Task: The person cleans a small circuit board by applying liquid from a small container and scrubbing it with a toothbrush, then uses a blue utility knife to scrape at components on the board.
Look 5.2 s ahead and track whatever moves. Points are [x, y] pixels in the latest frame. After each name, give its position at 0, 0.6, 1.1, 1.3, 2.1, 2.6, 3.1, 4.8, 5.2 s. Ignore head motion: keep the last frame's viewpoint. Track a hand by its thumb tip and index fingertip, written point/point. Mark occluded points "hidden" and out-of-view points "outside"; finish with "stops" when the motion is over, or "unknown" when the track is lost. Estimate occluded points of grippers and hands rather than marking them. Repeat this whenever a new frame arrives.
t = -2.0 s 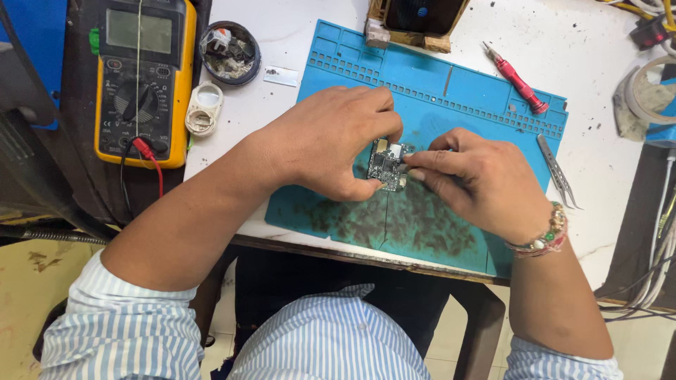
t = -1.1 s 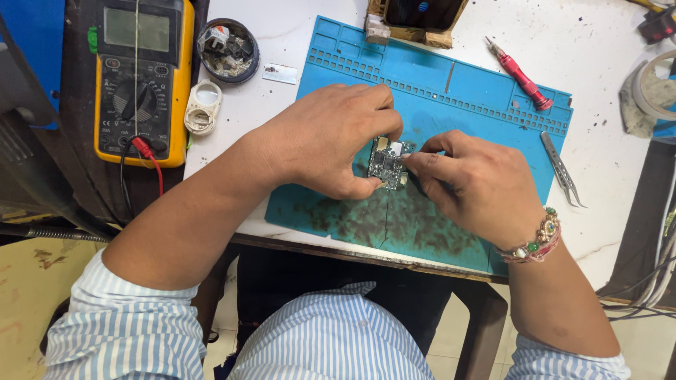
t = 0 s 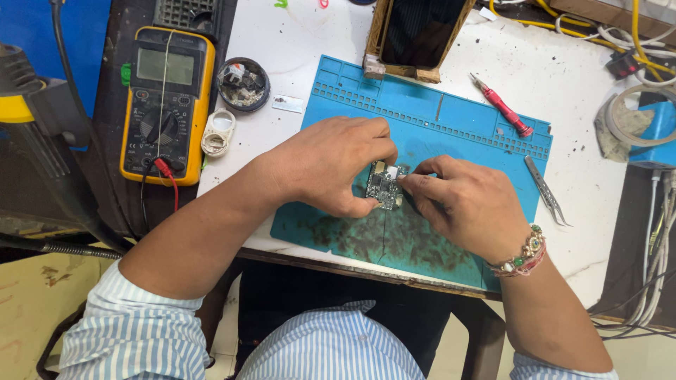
blue utility knife: [406, 177] [403, 175] [401, 178] [400, 180] [404, 175] [410, 166] [433, 157] [439, 160] [439, 160]
right hand: [418, 200]/[403, 182] [417, 199]/[406, 184] [417, 205]/[405, 188] [418, 206]/[403, 189] [416, 200]/[404, 185] [419, 184]/[414, 172] [428, 172]/[434, 154] [592, 167]/[603, 155] [439, 192]/[429, 173]

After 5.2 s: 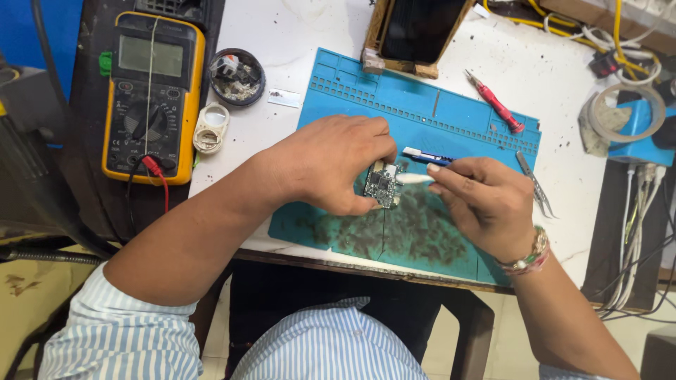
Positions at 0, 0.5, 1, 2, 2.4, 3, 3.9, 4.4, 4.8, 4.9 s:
white and yellow toothbrush: [425, 179] [406, 187] [404, 191] [403, 198] [400, 197] [402, 187] [401, 195] [400, 192] [406, 193] [406, 182]
right hand: [440, 190]/[431, 171] [445, 222]/[409, 186] [441, 227]/[409, 191] [428, 245]/[407, 194] [432, 246]/[406, 197] [427, 243]/[408, 192] [431, 239]/[407, 191] [429, 242]/[406, 194] [429, 239]/[411, 191] [431, 241]/[414, 191]

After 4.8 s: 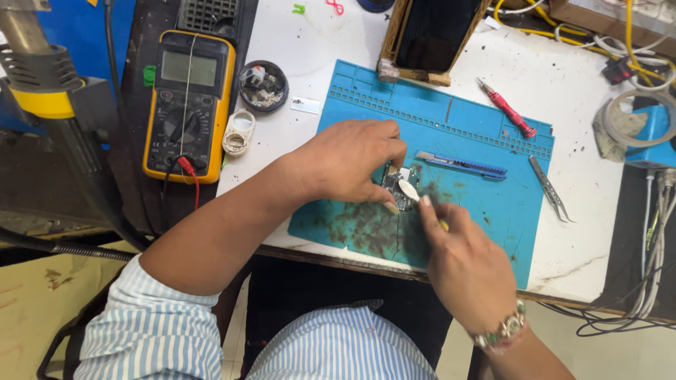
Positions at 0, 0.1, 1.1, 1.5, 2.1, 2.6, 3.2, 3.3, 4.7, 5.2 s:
white and yellow toothbrush: [418, 198] [418, 188] [412, 205] [409, 195] [409, 211] [411, 197] [401, 189] [406, 202] [418, 200] [415, 200]
right hand: [442, 244]/[423, 196] [443, 245]/[426, 196] [438, 253]/[419, 202] [437, 252]/[417, 203] [435, 254]/[412, 206] [434, 240]/[415, 192] [429, 247]/[411, 193] [432, 253]/[412, 198] [450, 224]/[424, 204] [447, 224]/[421, 203]

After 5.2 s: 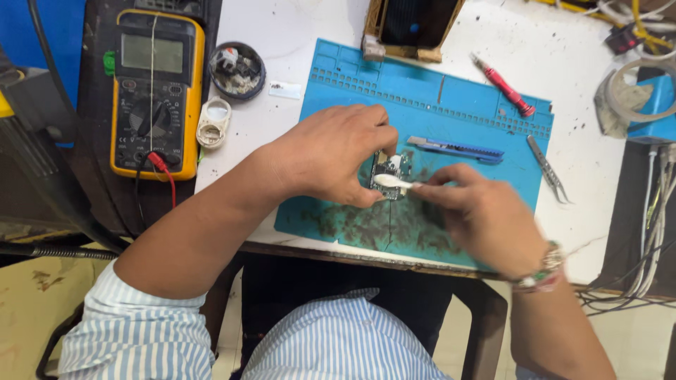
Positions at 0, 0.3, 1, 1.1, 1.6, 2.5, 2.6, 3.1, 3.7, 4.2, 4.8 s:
white and yellow toothbrush: [407, 185] [408, 178] [404, 176] [399, 167] [401, 175] [390, 171] [394, 186] [398, 185] [402, 178] [404, 170] [418, 172]
left hand: [372, 196]/[381, 153] [372, 196]/[380, 152] [371, 196]/[379, 152] [372, 196]/[380, 151] [373, 197]/[378, 153] [374, 194]/[380, 150] [373, 194]/[379, 151] [372, 198]/[378, 155] [374, 196]/[377, 154] [369, 195]/[378, 151] [357, 186]/[376, 153]
right hand: [440, 209]/[414, 188] [445, 207]/[412, 180] [435, 212]/[408, 182] [435, 214]/[408, 184] [441, 216]/[408, 184] [423, 220]/[397, 185] [425, 220]/[398, 188] [437, 197]/[407, 185] [422, 169]/[448, 155] [433, 165]/[456, 154] [432, 176]/[453, 164]

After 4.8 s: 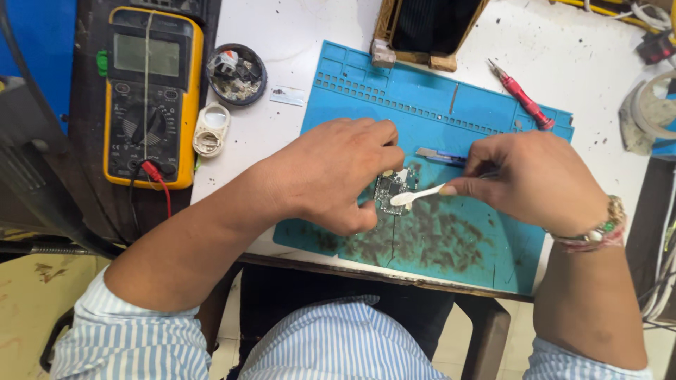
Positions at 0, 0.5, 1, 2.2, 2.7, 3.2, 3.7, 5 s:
white and yellow toothbrush: [426, 193] [427, 201] [428, 196] [409, 189] [421, 195] [426, 199] [425, 207] [424, 177]
left hand: [361, 207]/[383, 174] [363, 206]/[387, 172] [363, 206]/[386, 173] [366, 215]/[384, 174] [367, 217]/[382, 173] [367, 210]/[385, 172] [368, 212]/[387, 174] [376, 217]/[388, 175]

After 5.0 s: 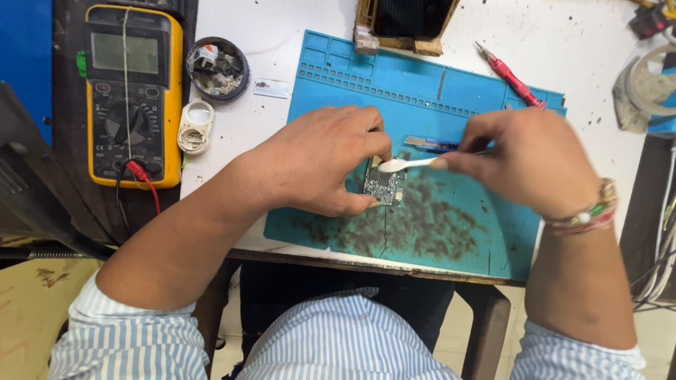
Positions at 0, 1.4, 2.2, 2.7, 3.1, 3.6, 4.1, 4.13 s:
white and yellow toothbrush: [416, 163] [408, 177] [404, 168] [412, 167] [404, 173] [400, 182] [415, 185] [405, 186]
right hand: [434, 172]/[457, 158] [435, 179]/[461, 165] [435, 171]/[461, 158] [434, 174]/[459, 163] [433, 176]/[462, 168] [422, 188]/[453, 177] [431, 188]/[460, 179] [430, 190]/[457, 180]

